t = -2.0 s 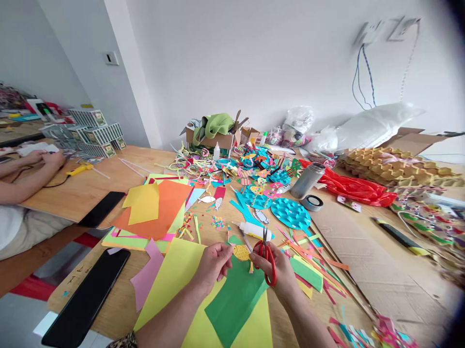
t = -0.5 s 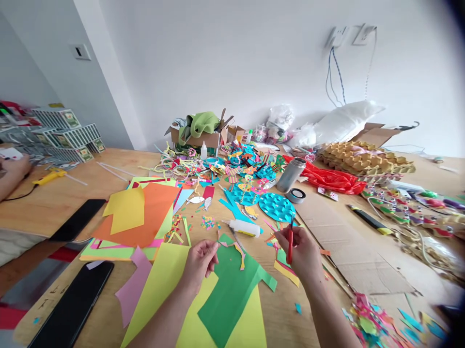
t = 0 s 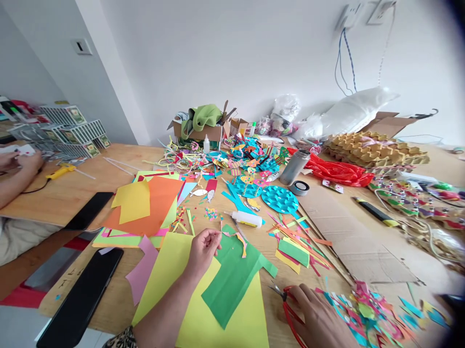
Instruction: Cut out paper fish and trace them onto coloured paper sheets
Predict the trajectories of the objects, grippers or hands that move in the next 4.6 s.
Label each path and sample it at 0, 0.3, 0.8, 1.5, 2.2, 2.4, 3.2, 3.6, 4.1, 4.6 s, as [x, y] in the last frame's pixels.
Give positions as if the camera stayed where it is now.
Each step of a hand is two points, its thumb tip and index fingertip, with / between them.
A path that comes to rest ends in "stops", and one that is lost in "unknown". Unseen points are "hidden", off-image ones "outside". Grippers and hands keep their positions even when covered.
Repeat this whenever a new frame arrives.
red-handled scissors: [290, 309] [287, 312] [287, 320] stops
curved yellow paper offcut: [243, 245] [243, 245] [238, 236] [251, 240] [447, 322] stops
left hand: [223, 234]/[221, 237] [226, 238]/[224, 240] [223, 239]/[223, 237] [224, 242]/[222, 241] [225, 243]/[220, 241] [225, 243]/[222, 241] [223, 242]/[222, 241] [223, 237]/[221, 234] [213, 233]/[209, 226] [205, 269]/[202, 256]
right hand: [291, 306]/[288, 306] [301, 326]/[287, 303] [239, 243]/[242, 243] [256, 243]/[257, 254] [395, 323]/[384, 323] [340, 301]/[330, 294] [290, 275]/[296, 286] [264, 268]/[265, 259] [252, 262]/[253, 250] [262, 290]/[267, 307]

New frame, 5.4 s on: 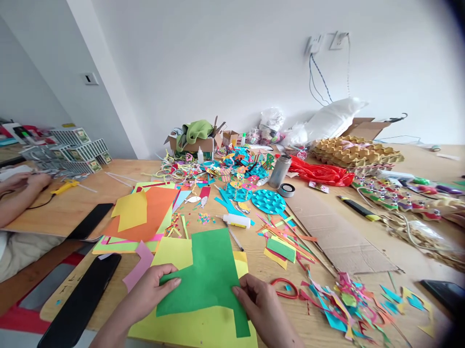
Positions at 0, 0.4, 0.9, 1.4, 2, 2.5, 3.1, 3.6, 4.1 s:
green paper sheet with notches: [209, 276] [199, 278] [204, 277] stops
small stack of green and yellow paper slips: [280, 250] [280, 250] [280, 250] [279, 241] [280, 239] [284, 243] [278, 245] stops
left hand: [182, 279]/[177, 288] [174, 277]/[171, 281] [177, 271]/[176, 262] [196, 270]/[194, 260] [197, 273]/[196, 264] [197, 274]/[196, 267] stops
right hand: [233, 287]/[243, 302] [252, 277]/[252, 284] [293, 258]/[289, 252] [296, 256]/[282, 243] [295, 248]/[285, 241] [296, 244]/[289, 242] [288, 252]/[285, 255] [290, 253]/[282, 245] [288, 259]/[275, 241]

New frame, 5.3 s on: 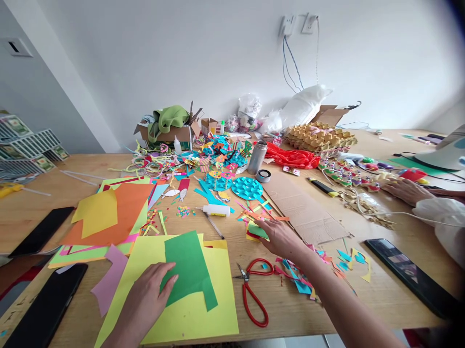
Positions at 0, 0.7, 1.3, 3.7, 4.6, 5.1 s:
red-handled scissors: [254, 287] [254, 287] [254, 287] [254, 287] [249, 285] [252, 278]
left hand: [174, 275]/[175, 268] [172, 302]/[177, 284] [194, 305]/[197, 303] [148, 314]/[155, 294] [168, 300]/[177, 286] [174, 306]/[179, 288]
right hand: [263, 236]/[255, 225] [246, 257]/[243, 246] [198, 299]/[205, 284] unknown

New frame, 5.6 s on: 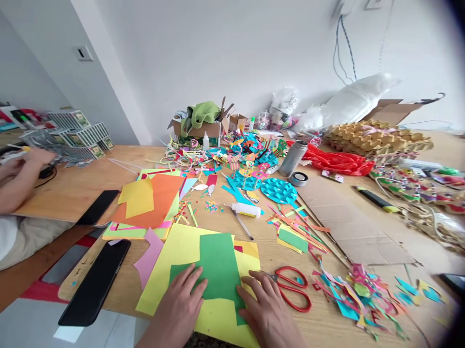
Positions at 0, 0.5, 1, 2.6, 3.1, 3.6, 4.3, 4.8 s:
golden yellow paper piece: [137, 196] [137, 196] [137, 196] [136, 192] [130, 190] [114, 187] [105, 195] [104, 184]
orange paper sheet: [157, 202] [157, 202] [157, 202] [157, 202] [157, 202] [149, 201] [152, 200] [142, 187]
left hand: [198, 294]/[208, 282] [190, 297]/[213, 285] [196, 293]/[210, 288] [154, 211]/[152, 205] [129, 199]/[126, 196] [92, 198]/[96, 203] [73, 205]/[73, 209] unknown
right hand: [242, 304]/[236, 291] [248, 262]/[242, 255] [246, 218]/[245, 215] unknown

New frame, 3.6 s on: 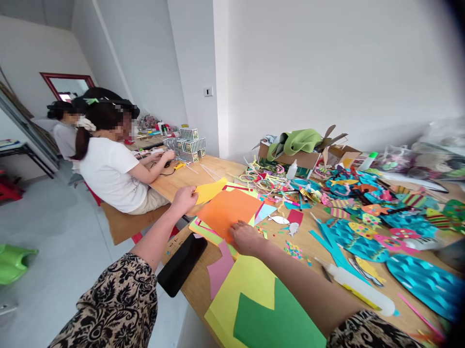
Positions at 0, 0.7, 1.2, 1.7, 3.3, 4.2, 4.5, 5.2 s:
golden yellow paper piece: [209, 190] [204, 195] [207, 186] [209, 177] [235, 210] stops
orange paper sheet: [228, 212] [230, 212] [231, 199] [285, 208] [289, 337] [249, 294] [249, 279] [232, 285]
left hand: [196, 194]/[196, 198] [188, 195]/[186, 198] unknown
right hand: [231, 241]/[231, 235] [226, 239]/[226, 232] [258, 193]/[254, 194] [375, 216]/[371, 214] outside [345, 333]/[341, 326] [332, 337]/[329, 324] [280, 333]/[274, 302]

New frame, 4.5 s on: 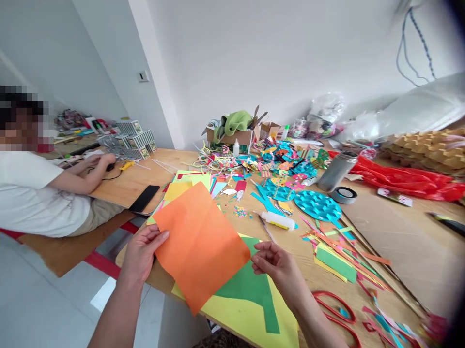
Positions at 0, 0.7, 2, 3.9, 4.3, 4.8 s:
orange paper sheet: [199, 245] [177, 253] [187, 245] [197, 238] [204, 268] [238, 242]
left hand: [170, 233]/[165, 228] [141, 252]/[142, 229] [163, 208]/[155, 194] [187, 196]/[188, 183] [231, 242]/[247, 255] [211, 234]/[211, 219]
right hand: [253, 256]/[256, 250] [216, 269]/[215, 251] [234, 289]/[228, 268] [253, 288]/[252, 290] [236, 261]/[240, 244] [253, 263]/[256, 260]

